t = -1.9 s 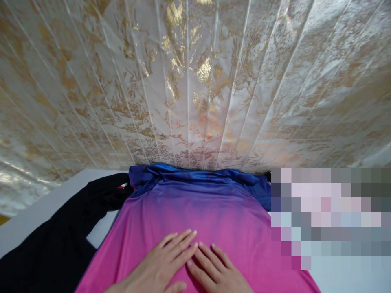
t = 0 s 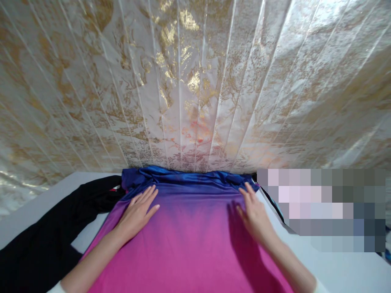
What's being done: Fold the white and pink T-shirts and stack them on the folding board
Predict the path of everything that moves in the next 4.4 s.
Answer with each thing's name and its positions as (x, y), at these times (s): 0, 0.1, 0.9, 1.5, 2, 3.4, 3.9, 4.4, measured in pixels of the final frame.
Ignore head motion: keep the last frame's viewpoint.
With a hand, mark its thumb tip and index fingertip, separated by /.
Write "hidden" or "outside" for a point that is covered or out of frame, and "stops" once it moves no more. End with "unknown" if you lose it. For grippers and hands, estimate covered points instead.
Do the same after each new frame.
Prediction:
pink and blue gradient T-shirt: (191, 240) (191, 240) (193, 267) (189, 266) (186, 265) (189, 245) (185, 241) (192, 242)
left hand: (158, 204)/(159, 191) (158, 213)/(160, 197) outside/(127, 257) unknown
right hand: (240, 208)/(239, 193) (225, 230)/(223, 208) (254, 260)/(250, 232) unknown

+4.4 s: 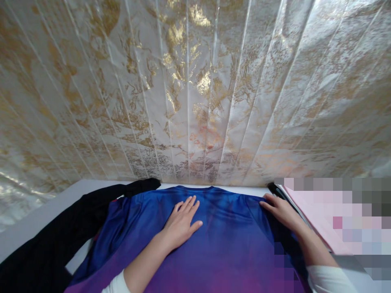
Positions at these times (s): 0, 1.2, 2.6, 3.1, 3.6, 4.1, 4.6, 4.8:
left hand: (201, 221)/(200, 203) (167, 199)/(168, 186) (171, 251)/(172, 223) (172, 231)/(172, 212) (145, 274)/(144, 242) (139, 288)/(137, 252) outside/(103, 290) outside/(150, 254)
right hand: (261, 202)/(262, 206) (230, 202)/(234, 191) (262, 251)/(262, 228) (263, 239)/(264, 220) (256, 278)/(259, 245) outside/(268, 255) outside/(286, 284) outside/(253, 256)

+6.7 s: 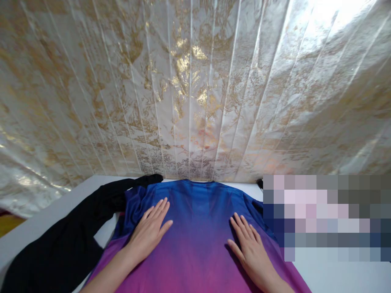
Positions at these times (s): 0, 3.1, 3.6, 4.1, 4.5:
pink and blue gradient T-shirt: (197, 256) outside outside outside (217, 251)
right hand: (230, 240)/(231, 220) (199, 261)/(181, 247) unknown

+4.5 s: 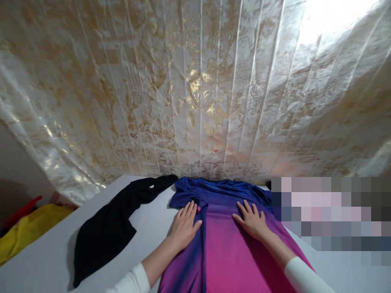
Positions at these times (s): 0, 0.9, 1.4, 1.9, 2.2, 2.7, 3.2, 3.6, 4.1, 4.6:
pink and blue gradient T-shirt: (226, 240) (221, 240) (227, 246) (228, 249) (229, 252) (228, 253) (229, 255) (230, 257) stops
left hand: (201, 218)/(197, 204) (195, 187)/(195, 179) outside outside outside outside outside outside outside outside
right hand: (232, 211)/(236, 200) (230, 191)/(228, 185) outside outside outside outside outside outside outside (201, 273)/(190, 273)

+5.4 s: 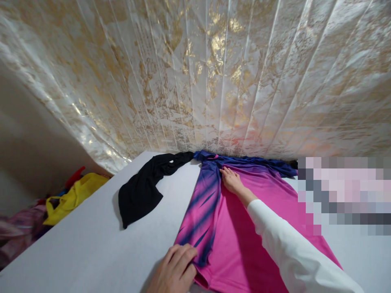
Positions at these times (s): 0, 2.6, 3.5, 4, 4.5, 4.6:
pink and blue gradient T-shirt: (244, 216) (241, 213) (251, 225) stops
left hand: (195, 274)/(194, 272) (172, 271)/(184, 264) (166, 276)/(181, 271) (167, 272)/(178, 274) (170, 276)/(181, 277) (171, 276)/(181, 276)
right hand: (220, 178)/(220, 171) (221, 201)/(207, 200) (212, 289)/(199, 277) (212, 277)/(204, 281) (211, 292)/(201, 285) outside/(201, 285)

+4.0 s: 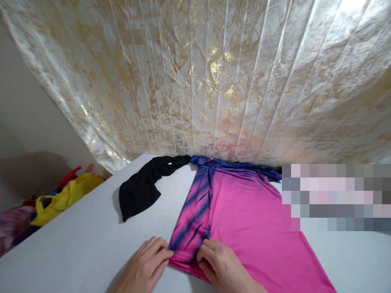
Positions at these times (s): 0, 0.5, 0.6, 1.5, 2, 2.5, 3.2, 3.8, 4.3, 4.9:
pink and blue gradient T-shirt: (237, 216) (237, 217) (237, 217) (239, 219) (240, 223) stops
left hand: (164, 257)/(173, 259) (167, 259)/(177, 260) (167, 259)/(177, 260) outside/(197, 267) outside/(206, 271) outside/(210, 287) outside (173, 284)/(189, 258) (200, 266)/(210, 239) (212, 279)/(216, 237)
right hand: (204, 263)/(197, 267) (202, 277)/(193, 270) (203, 277)/(194, 270) (204, 229)/(196, 230) (191, 206)/(194, 190) (183, 208)/(193, 190) (183, 207)/(192, 190) (188, 241)/(187, 218) (264, 236)/(263, 222) (292, 245)/(295, 253)

